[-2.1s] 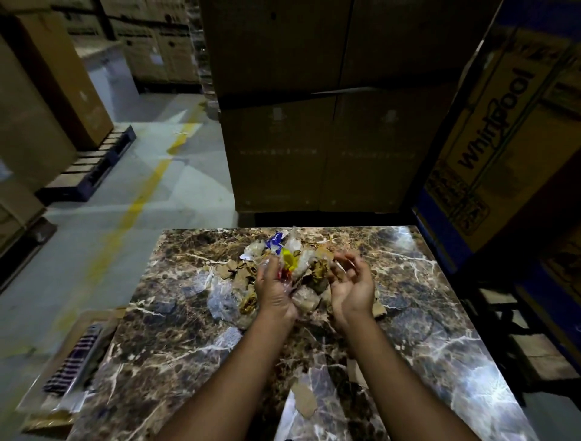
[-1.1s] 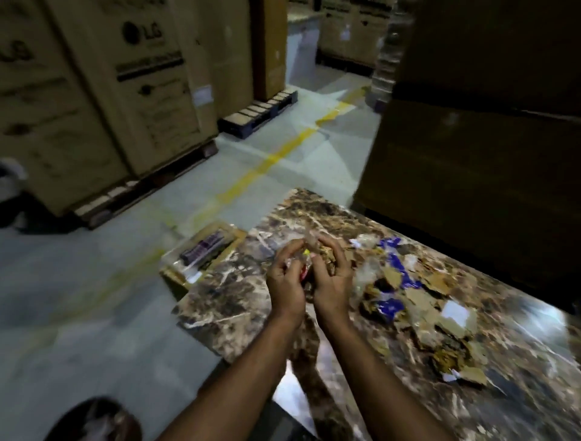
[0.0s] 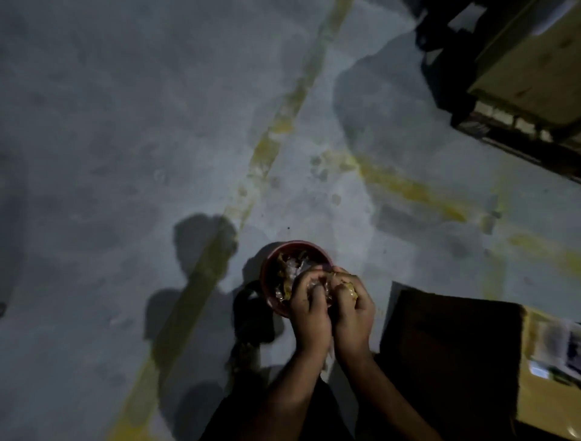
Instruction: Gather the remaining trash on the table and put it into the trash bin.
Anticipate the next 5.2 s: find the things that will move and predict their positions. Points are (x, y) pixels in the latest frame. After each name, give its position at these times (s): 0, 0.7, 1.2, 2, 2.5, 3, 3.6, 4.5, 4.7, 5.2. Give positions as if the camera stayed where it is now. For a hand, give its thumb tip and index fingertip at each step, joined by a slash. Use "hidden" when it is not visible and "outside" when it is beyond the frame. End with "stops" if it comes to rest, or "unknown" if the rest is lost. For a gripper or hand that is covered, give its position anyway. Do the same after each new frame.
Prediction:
bunch of colorful wrappers and clear plastic: (331, 291) (298, 277) (292, 275) (300, 281) (300, 281) hidden hidden hidden hidden hidden
left hand: (321, 283)/(331, 274) (294, 278)/(280, 263) (291, 287)/(284, 274) (300, 283)/(288, 262) (303, 295)/(301, 257) outside outside outside outside outside
right hand: (335, 283)/(326, 277) (311, 271)/(315, 255) (293, 285)/(294, 268) (299, 283)/(304, 258) (331, 296)/(333, 265) outside unknown

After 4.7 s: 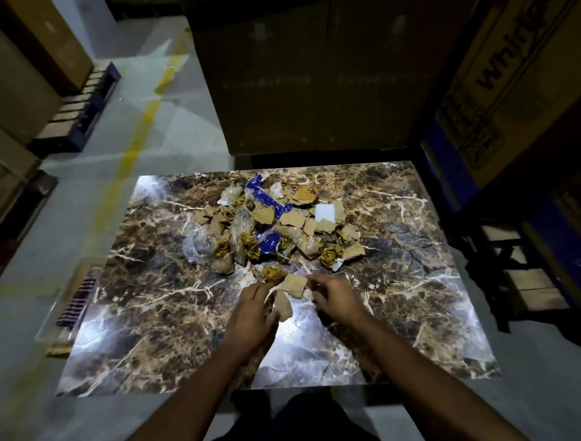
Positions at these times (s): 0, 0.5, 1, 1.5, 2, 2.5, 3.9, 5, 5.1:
bunch of cardboard scraps and crumpled brown tape: (333, 254) (322, 252) (311, 281) (298, 280) hidden hidden (297, 234) (353, 282) (350, 285)
left hand: (276, 313)/(271, 284) (291, 303)/(281, 271) (292, 290)/(281, 265) (286, 264)/(292, 258) (290, 246)/(295, 250) (285, 230)/(286, 222) (278, 224)/(290, 211) (308, 300)/(304, 291) (306, 300)/(301, 292)
right hand: (317, 290)/(307, 275) (311, 270)/(309, 230) (294, 283)/(296, 272) (295, 263)/(289, 263) (294, 239)/(306, 224) (291, 228)/(292, 227) (287, 233)/(274, 241) (351, 269)/(358, 272) (350, 273)/(352, 274)

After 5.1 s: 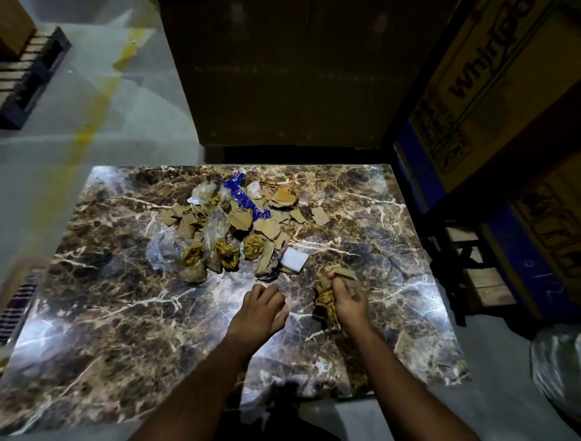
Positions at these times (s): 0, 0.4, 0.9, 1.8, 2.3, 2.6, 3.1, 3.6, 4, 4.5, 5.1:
bunch of cardboard scraps and crumpled brown tape: (330, 293) (317, 286) (301, 253) (64, 361) outside outside outside outside outside outside outside
left hand: (286, 311)/(280, 302) (286, 315)/(271, 319) (276, 247)/(285, 245) (17, 373)/outside outside outside outside outside outside outside outside
right hand: (333, 283)/(334, 283) (313, 260)/(308, 279) (306, 237)/(299, 235) (34, 338)/(5, 362) unknown

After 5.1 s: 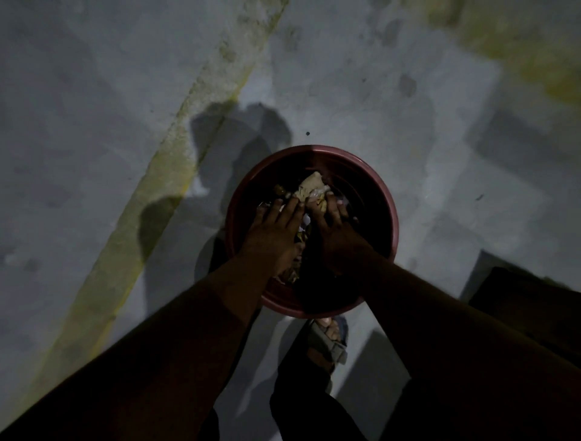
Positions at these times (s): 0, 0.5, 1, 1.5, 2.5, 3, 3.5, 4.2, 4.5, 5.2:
bunch of cardboard scraps and crumpled brown tape: (304, 218) (326, 241) (326, 241) hidden hidden hidden hidden hidden hidden hidden
left hand: (304, 240)/(301, 201) (292, 259)/(287, 174) unknown
right hand: (304, 242)/(312, 198) (329, 253)/(357, 171) unknown

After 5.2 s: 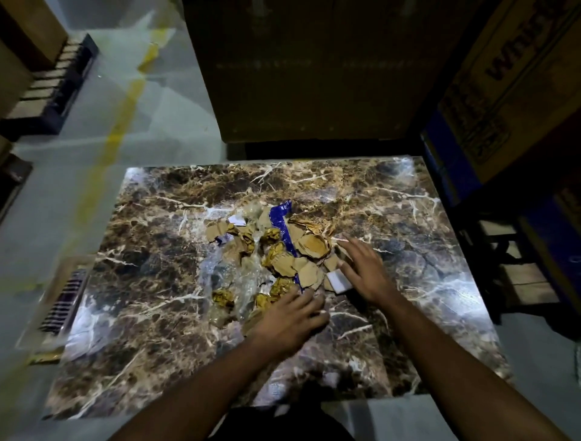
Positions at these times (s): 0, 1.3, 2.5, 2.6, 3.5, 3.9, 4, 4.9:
bunch of cardboard scraps with blue wrapper: (296, 255) (296, 236) (315, 231) (318, 230) (352, 187) (327, 222) (318, 228) (326, 251)
left hand: (309, 333)/(326, 311) (297, 237)/(286, 229) (292, 207)/(308, 199) (292, 205)/(302, 194) (332, 275)/(325, 254) (290, 215)/(298, 203) (297, 206)/(308, 194) (316, 242)/(323, 226)
right hand: (340, 260)/(339, 240) (307, 233)/(298, 241) (309, 229)/(315, 215) (310, 229)/(319, 218) (355, 174)/(370, 169) (336, 210)/(341, 192) (321, 223)/(320, 216) (329, 238)/(321, 238)

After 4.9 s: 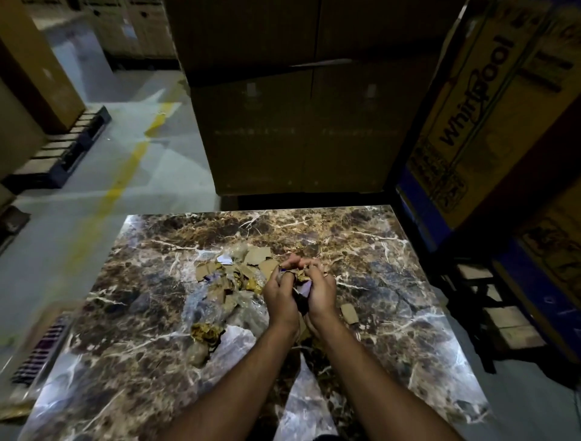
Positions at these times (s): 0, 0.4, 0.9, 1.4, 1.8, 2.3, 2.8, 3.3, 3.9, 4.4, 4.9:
bunch of cardboard scraps with blue wrapper: (300, 280) (270, 289) outside outside outside outside outside outside outside stops
left hand: (292, 273)/(299, 260) (258, 284)/(267, 285) outside/(2, 440) outside outside outside outside outside outside outside outside
right hand: (305, 271)/(297, 270) (290, 264)/(263, 268) (37, 424)/(23, 436) outside outside outside outside outside outside outside outside

